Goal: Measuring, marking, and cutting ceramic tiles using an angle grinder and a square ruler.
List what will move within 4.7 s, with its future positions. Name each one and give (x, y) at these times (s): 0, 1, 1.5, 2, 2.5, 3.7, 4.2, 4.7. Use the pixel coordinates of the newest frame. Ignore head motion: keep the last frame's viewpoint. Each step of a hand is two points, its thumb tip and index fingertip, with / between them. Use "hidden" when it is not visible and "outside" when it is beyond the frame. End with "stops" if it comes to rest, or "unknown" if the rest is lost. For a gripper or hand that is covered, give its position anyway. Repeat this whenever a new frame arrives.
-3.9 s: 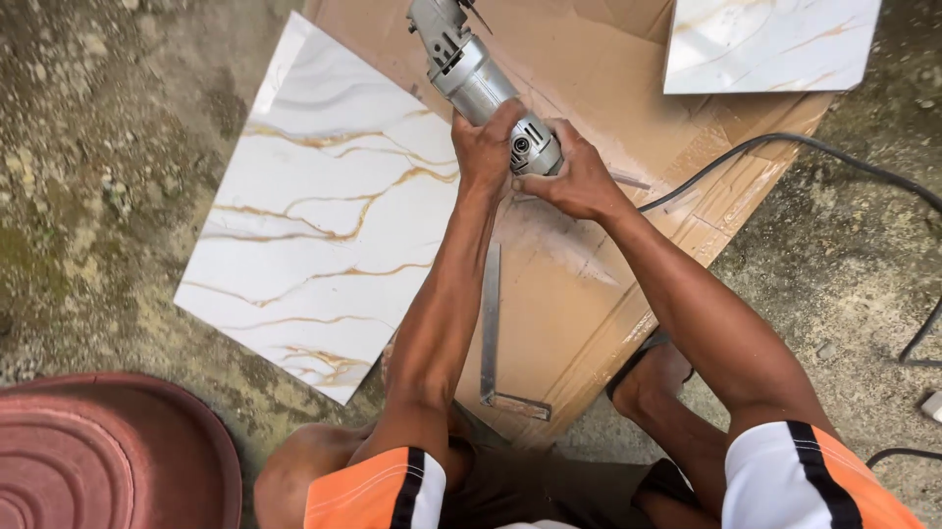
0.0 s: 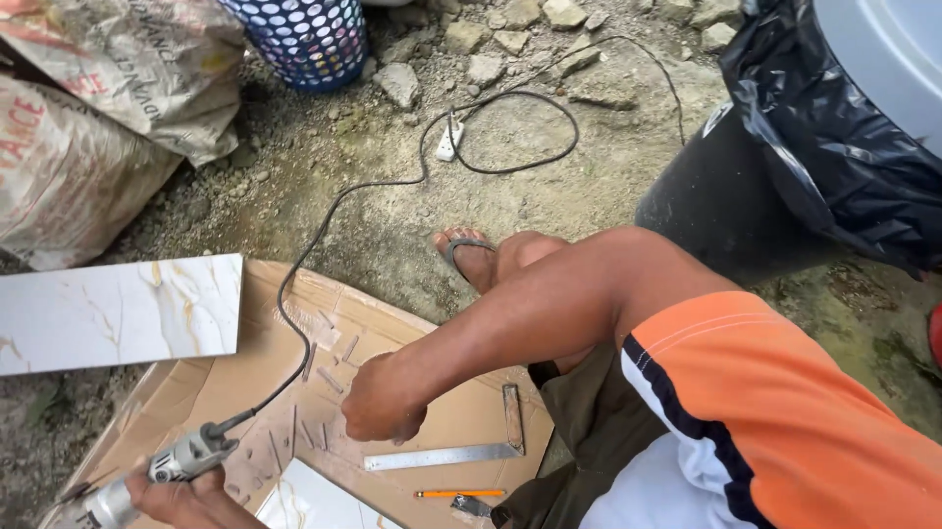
silver angle grinder: (155, 476) (176, 465) (171, 472) (143, 515) (154, 501) (247, 349) (195, 372) (208, 290)
left hand: (200, 465)/(139, 463) (204, 440)/(167, 454) (160, 451)/(175, 450) (135, 504)/(167, 489) (148, 477)/(174, 465) (266, 340)/(268, 329) (225, 372)/(229, 360) (234, 286)/(237, 278)
right hand: (393, 431)/(388, 419) (413, 435)/(405, 418) (431, 416)/(390, 404) (367, 354)/(349, 365) (426, 408)/(421, 397) (267, 350)/(286, 334) (397, 182)/(396, 166) (419, 112)/(420, 114)

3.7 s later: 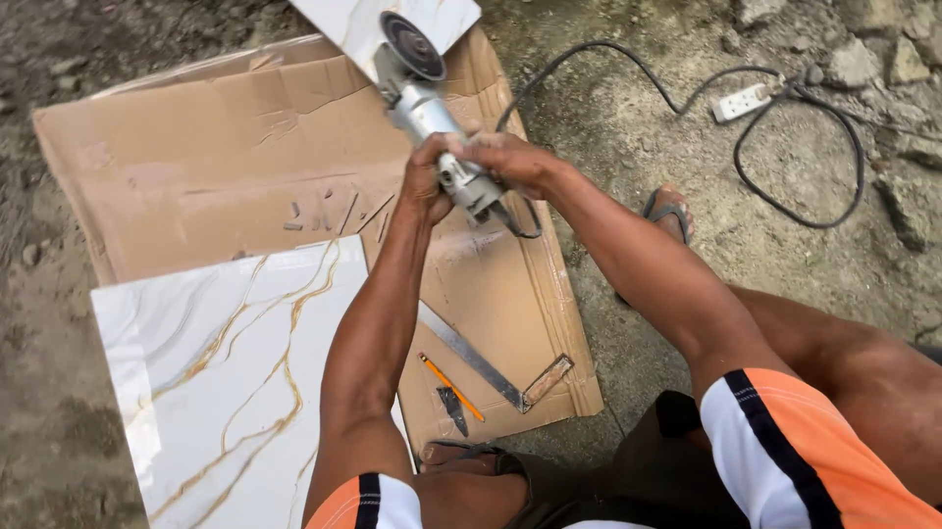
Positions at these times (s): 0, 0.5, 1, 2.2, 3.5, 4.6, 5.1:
silver angle grinder: (434, 129) (381, 105) (453, 35) outside outside hidden hidden
large white marble-pattern tile: (243, 397) (243, 397) (243, 397) (243, 397) (243, 397) (243, 397) (292, 413)
narrow white marble-pattern tile: (375, 22) (375, 22) (375, 22) (375, 22) outside (468, 7) (468, 7)
metal square ruler: (486, 367) (486, 367) (486, 367) (486, 367) (486, 367) (486, 367) (440, 365)
left hand: (461, 141)/(466, 130) (404, 133)/(410, 122) (480, 58)/(480, 50) (482, 19)/outside outside/(546, 28) (347, 381)/(308, 388) (197, 478)/(158, 513)
right hand: (453, 151)/(464, 146) (688, 108)/(698, 89) (730, 45)/(729, 47) (636, 36)/(639, 29) (607, 4)/outside (576, 40)/(572, 18) (457, 381)/(457, 365)

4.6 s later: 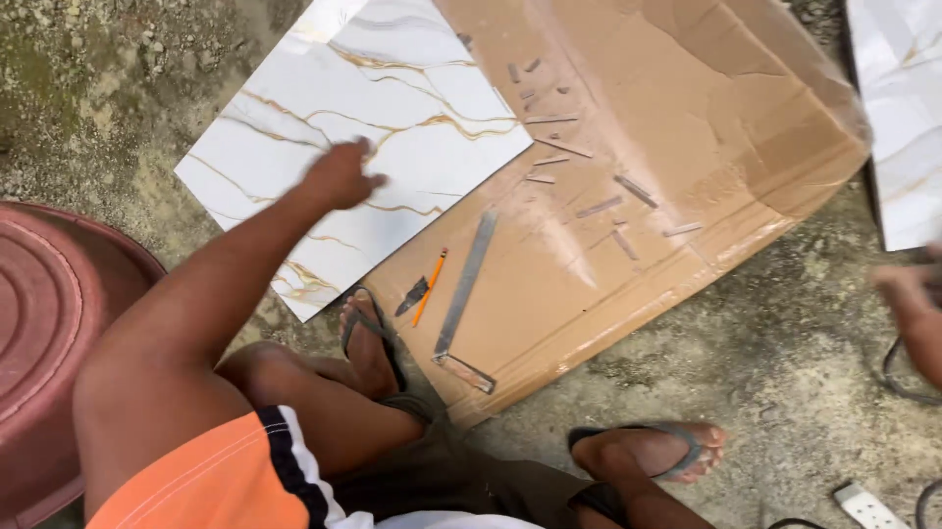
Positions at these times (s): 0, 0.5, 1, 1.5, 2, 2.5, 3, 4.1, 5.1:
large white marble-pattern tile: (353, 140) (354, 143) (345, 162) (357, 160) (326, 155) (330, 144) (561, 193) (505, 191) (429, 100)
metal square ruler: (462, 301) (447, 273) (500, 283) (631, 353) (541, 317) stops
left hand: (386, 181)/(369, 149) (273, 93)/(238, 78) (275, 96)/(240, 96) (269, 85)/(222, 102) (251, 70)/(200, 94) (180, 58)/(192, 66) (455, 277)/(469, 267) (411, 288)/(397, 267) (347, 172)/(353, 194)
right hand: (883, 273)/(921, 255) (425, 280)/(442, 274) (467, 349)/(473, 354) (564, 381)/(591, 393) (350, 231)/(375, 233) unknown

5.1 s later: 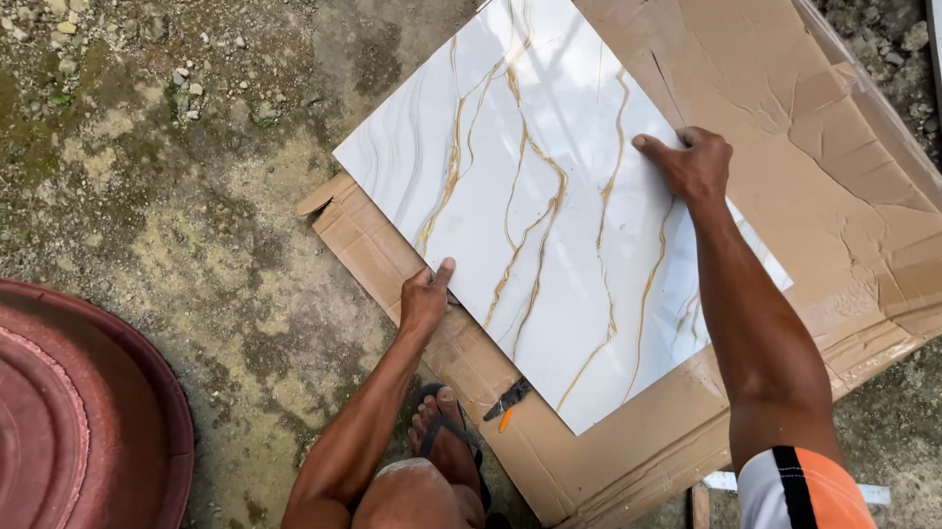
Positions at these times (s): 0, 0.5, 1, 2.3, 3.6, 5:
silver angle grinder: hidden hidden hidden hidden outside (831, 211)
large white marble-pattern tile: (556, 206) (549, 200) (548, 227) stops
metal square ruler: (724, 482) (724, 482) (724, 482) (669, 336) (306, 421) (306, 421)
orange pencil: (506, 417) (506, 417) hidden (310, 400) (312, 428) (312, 428)
left hand: (449, 271)/(449, 294) (447, 263)/(449, 284) (513, 415)/(498, 394) (325, 417)/(320, 411) (611, 285)/(579, 225) (878, 217)/(826, 207)
right hand: (639, 150)/(670, 150) (644, 149)/(676, 148) (708, 362)/(725, 360) (693, 347)/(682, 333) outside (836, 284)/(830, 257)

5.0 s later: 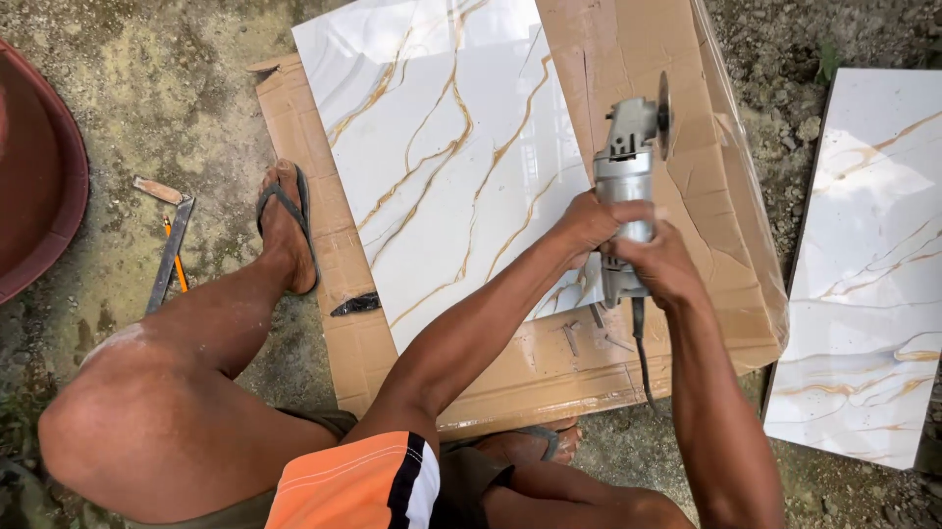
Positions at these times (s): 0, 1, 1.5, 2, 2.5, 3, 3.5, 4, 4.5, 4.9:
silver angle grinder: (627, 191) (565, 144) (593, 150) (605, 145) (604, 134) (516, 14) outside outside outside outside
left hand: (660, 208)/(643, 202) (615, 159)/(571, 155) (627, 168)/(595, 160) (641, 168)/(598, 154) (639, 150)/(597, 148) (542, 25)/(535, 35) outside outside stops
right hand: (600, 247)/(610, 228) (578, 253)/(583, 250) (589, 251)/(588, 252) (598, 249)/(596, 250) (607, 238)/(601, 239) (511, 112)/(536, 81) (446, 31)/(473, 21) stops

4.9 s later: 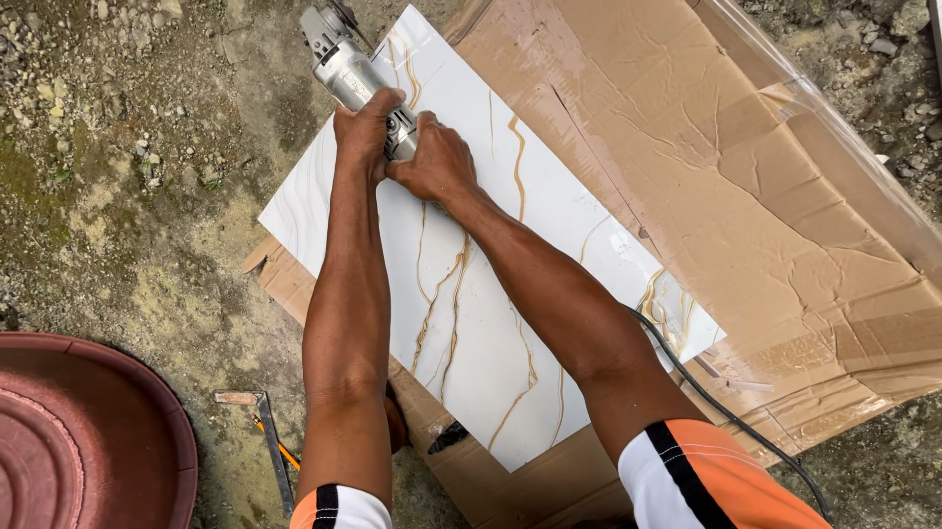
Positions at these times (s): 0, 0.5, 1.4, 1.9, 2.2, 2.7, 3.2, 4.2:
silver angle grinder: (358, 84) (358, 84) (358, 80) (359, 85) (361, 84) (363, 86) (365, 88) (375, 93)
left hand: (398, 94)/(379, 96) (399, 93)/(380, 99) (404, 92)/(378, 103) (405, 94)/(382, 104) (406, 93)/(382, 105) (408, 99)/(383, 107) (415, 98)/(383, 109) (424, 104)/(386, 116)
right hand: (391, 168)/(419, 140) (391, 168)/(419, 138) (387, 169)/(416, 146) (386, 171)/(418, 148) (390, 173)/(419, 149) (393, 174)/(420, 148) (396, 176)/(425, 152) (408, 181)/(434, 158)

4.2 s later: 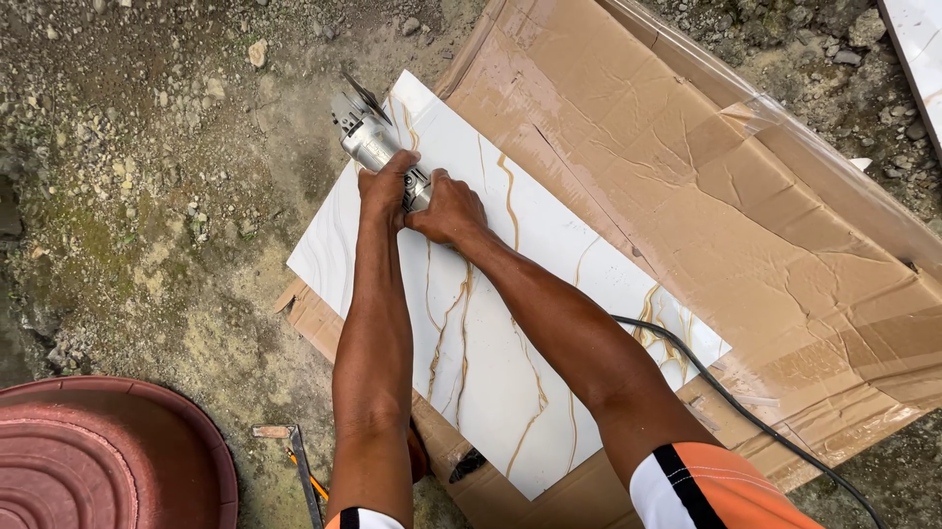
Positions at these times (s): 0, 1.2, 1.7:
left hand: (423, 152)/(393, 165) (434, 160)/(401, 172) (443, 161)/(401, 175)
right hand: (408, 220)/(431, 198) (419, 225)/(445, 204) (420, 231)/(449, 210)

